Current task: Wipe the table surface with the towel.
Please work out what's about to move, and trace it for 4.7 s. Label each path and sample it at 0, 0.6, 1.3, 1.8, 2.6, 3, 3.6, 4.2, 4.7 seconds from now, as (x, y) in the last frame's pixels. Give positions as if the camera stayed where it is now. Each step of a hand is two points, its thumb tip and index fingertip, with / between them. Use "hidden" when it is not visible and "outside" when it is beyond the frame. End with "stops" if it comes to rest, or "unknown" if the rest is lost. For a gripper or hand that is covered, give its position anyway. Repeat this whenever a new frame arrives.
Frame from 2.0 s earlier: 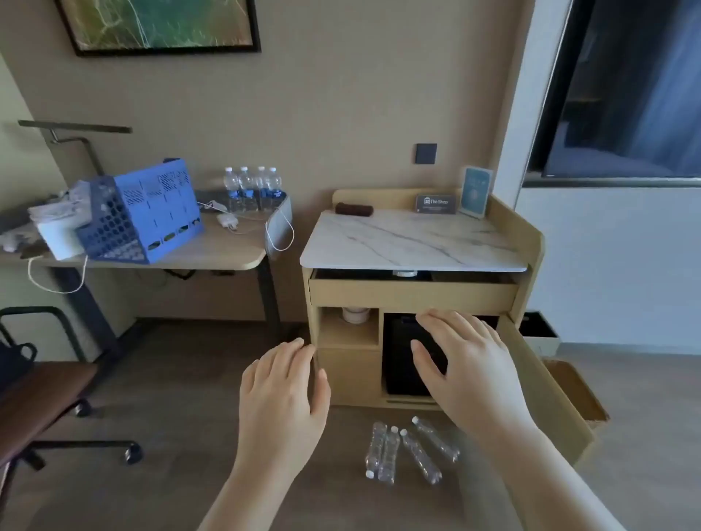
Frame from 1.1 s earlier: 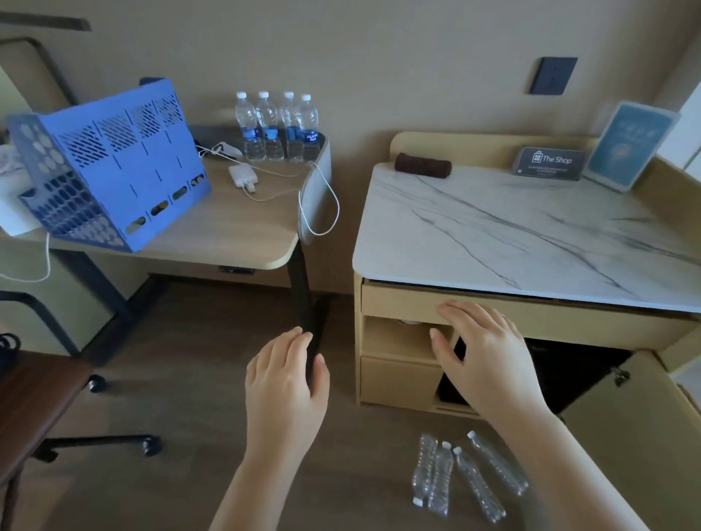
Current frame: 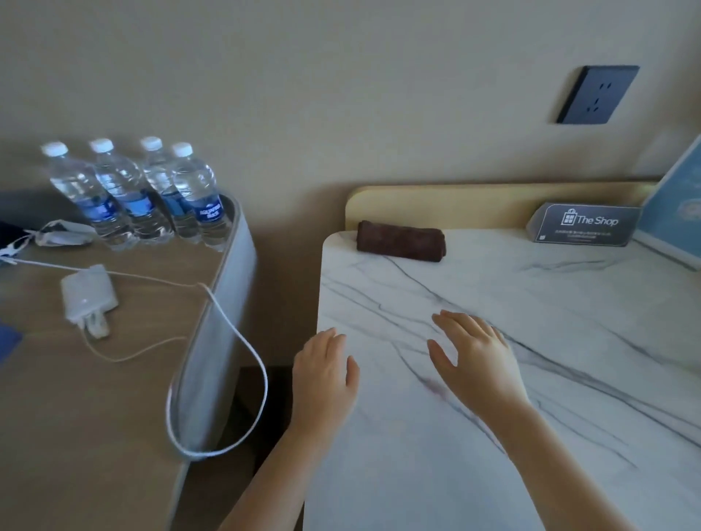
dark brown rolled towel: (401, 241) (401, 241) (394, 251) (415, 313) (415, 323) (424, 374) outside outside hidden
left hand: (348, 360)/(343, 346) (363, 338)/(357, 324) (362, 340)/(357, 325) (363, 339)/(356, 324) (359, 354)/(357, 334) (356, 410)/(356, 384) outside outside outside
right hand: (434, 341)/(437, 322) (399, 266)/(403, 242) (393, 264)/(398, 237) (411, 345)/(426, 312) (394, 328)/(403, 289) (402, 378)/(412, 335) outside/(446, 511) outside unknown

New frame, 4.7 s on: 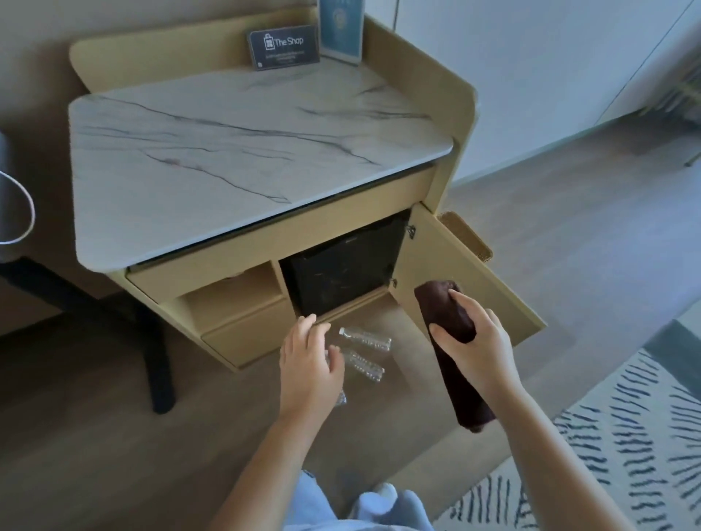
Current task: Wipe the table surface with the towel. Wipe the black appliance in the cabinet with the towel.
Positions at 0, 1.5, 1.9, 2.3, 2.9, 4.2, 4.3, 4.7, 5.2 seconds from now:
dark brown rolled towel: (453, 350) (388, 252) (369, 267) (350, 280) (353, 274) (374, 259) (379, 251) (390, 257) (386, 266)
left hand: (328, 349)/(326, 330) (333, 289)/(320, 278) (323, 290)/(313, 280) (314, 288)/(299, 278) (324, 276)/(308, 266) (350, 252)/(344, 236) stops
right hand: (433, 325)/(449, 286) (371, 250)/(368, 228) (357, 265)/(356, 244) (341, 280)/(343, 262) (347, 276)/(352, 259) (370, 254)/(380, 240) (377, 245)/(387, 233) (390, 247)/(399, 236) (386, 258)/(396, 248)

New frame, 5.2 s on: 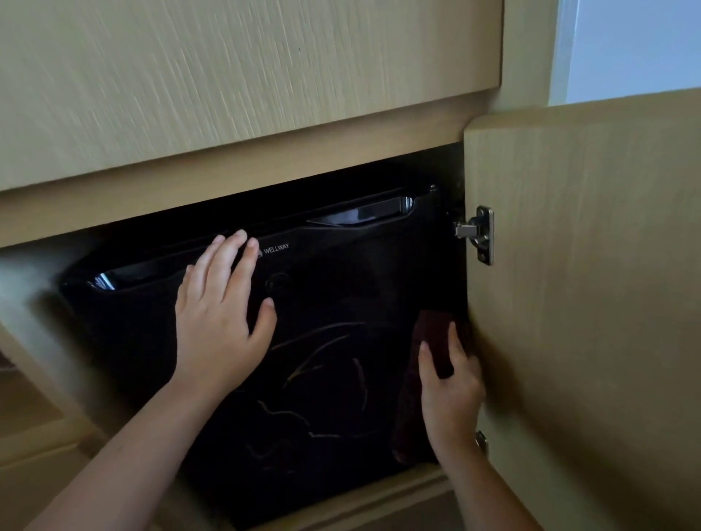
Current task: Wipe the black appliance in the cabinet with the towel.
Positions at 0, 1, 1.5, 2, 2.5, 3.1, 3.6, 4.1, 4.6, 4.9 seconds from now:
dark brown rolled towel: (425, 372) (412, 316) (430, 331) (331, 383) (260, 386) (240, 383) (238, 400) (212, 409) (195, 406) (151, 361)
left hand: (267, 294)/(252, 241) (224, 329)/(182, 266) (195, 385)/(113, 351) (175, 377)/(107, 351) (156, 393)/(109, 349) (152, 396)/(107, 349) (154, 395)/(106, 349) (138, 402)/(107, 352) (117, 411)/(92, 359) (76, 425)/(76, 367)
right hand: (423, 343)/(453, 317) (404, 290)/(436, 259) (419, 307)/(452, 281) (320, 370)/(338, 328) (244, 383)/(255, 333) (220, 378)/(234, 329) (226, 387)/(244, 340) (200, 399)/(221, 354) (186, 407)/(185, 363) (137, 352)/(148, 308)

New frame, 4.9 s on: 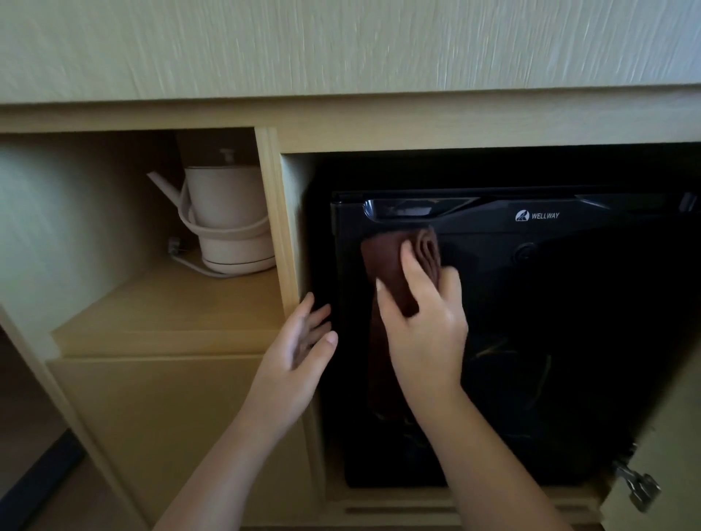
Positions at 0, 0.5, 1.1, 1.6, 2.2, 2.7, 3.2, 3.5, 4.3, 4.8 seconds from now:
dark brown rolled towel: (394, 298) (372, 295) (349, 299) (402, 294) (452, 347) (479, 367) (475, 380) (459, 347) (423, 318) (380, 364)
left hand: (334, 337)/(316, 285) (305, 320)/(303, 280) (258, 308)/(268, 277) (307, 303)/(310, 270) (355, 309)/(338, 269) (372, 309)/(343, 266) (361, 334)/(341, 284) (359, 353)/(339, 305) (352, 348)/(344, 304) (332, 342)/(327, 305)
right hand: (382, 286)/(403, 246) (360, 282)/(381, 245) (333, 290)/(350, 249) (388, 280)/(409, 240) (435, 331)/(456, 293) (463, 351)/(486, 314) (462, 365)/(483, 329) (445, 328)/(471, 294) (408, 297)/(431, 259) (372, 385)/(371, 343)

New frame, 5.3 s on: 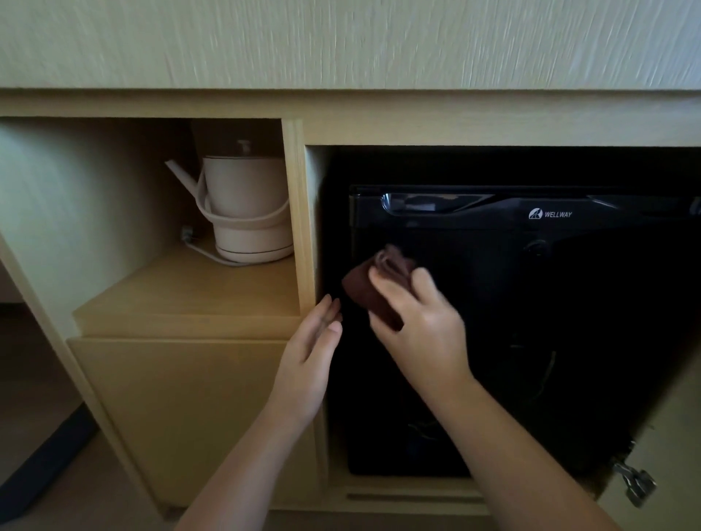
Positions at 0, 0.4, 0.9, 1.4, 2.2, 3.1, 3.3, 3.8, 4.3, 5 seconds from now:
dark brown rolled towel: (383, 304) (403, 281) (413, 332) (382, 323) (436, 398) (482, 376) (478, 396) (508, 364) (535, 359) (546, 404)
left hand: (338, 316)/(331, 285) (328, 320)/(328, 288) (329, 317)/(329, 289) (327, 317)/(328, 287) (359, 353)/(352, 319) (378, 376)/(349, 321) (379, 378)/(350, 323) (394, 377)/(348, 320) (413, 381)/(350, 323) (415, 381)/(349, 323)
right hand: (375, 313)/(374, 270) (389, 273)/(402, 227) (397, 332)/(407, 293) (372, 322)/(373, 281) (423, 398)/(423, 356) (466, 361)/(476, 325) (460, 384)/(469, 348) (495, 345)/(513, 309) (524, 329)/(549, 296) (529, 385)/(550, 348)

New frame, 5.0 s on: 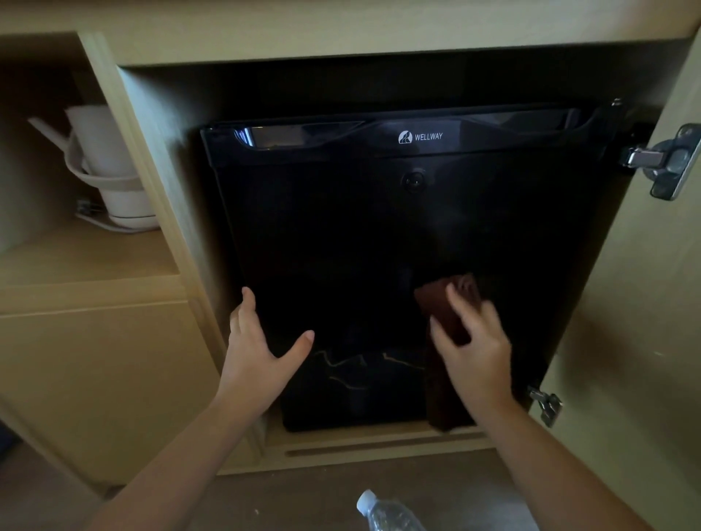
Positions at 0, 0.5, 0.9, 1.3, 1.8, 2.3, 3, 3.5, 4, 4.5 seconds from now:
dark brown rolled towel: (446, 339) (384, 272) (390, 333) (401, 297) (398, 299) (433, 362) (456, 383) (480, 329) (504, 261) (536, 280)
left hand: (311, 329)/(244, 279) (307, 334)/(244, 279) (303, 337)/(244, 279) (296, 339)/(243, 279) (306, 332)/(242, 277) (308, 333)/(245, 277) (408, 278)/(383, 208) (472, 220)/(447, 133) (480, 236)/(454, 151) (471, 323)/(439, 265)
right hand: (432, 323)/(449, 284) (368, 225)/(386, 180) (369, 293)/(376, 251) (388, 261)/(406, 220) (380, 279)/(393, 238) (412, 342)/(420, 304) (434, 372)/(442, 332) (464, 313)/(476, 279) (502, 227)/(521, 195) (533, 252)/(559, 219)

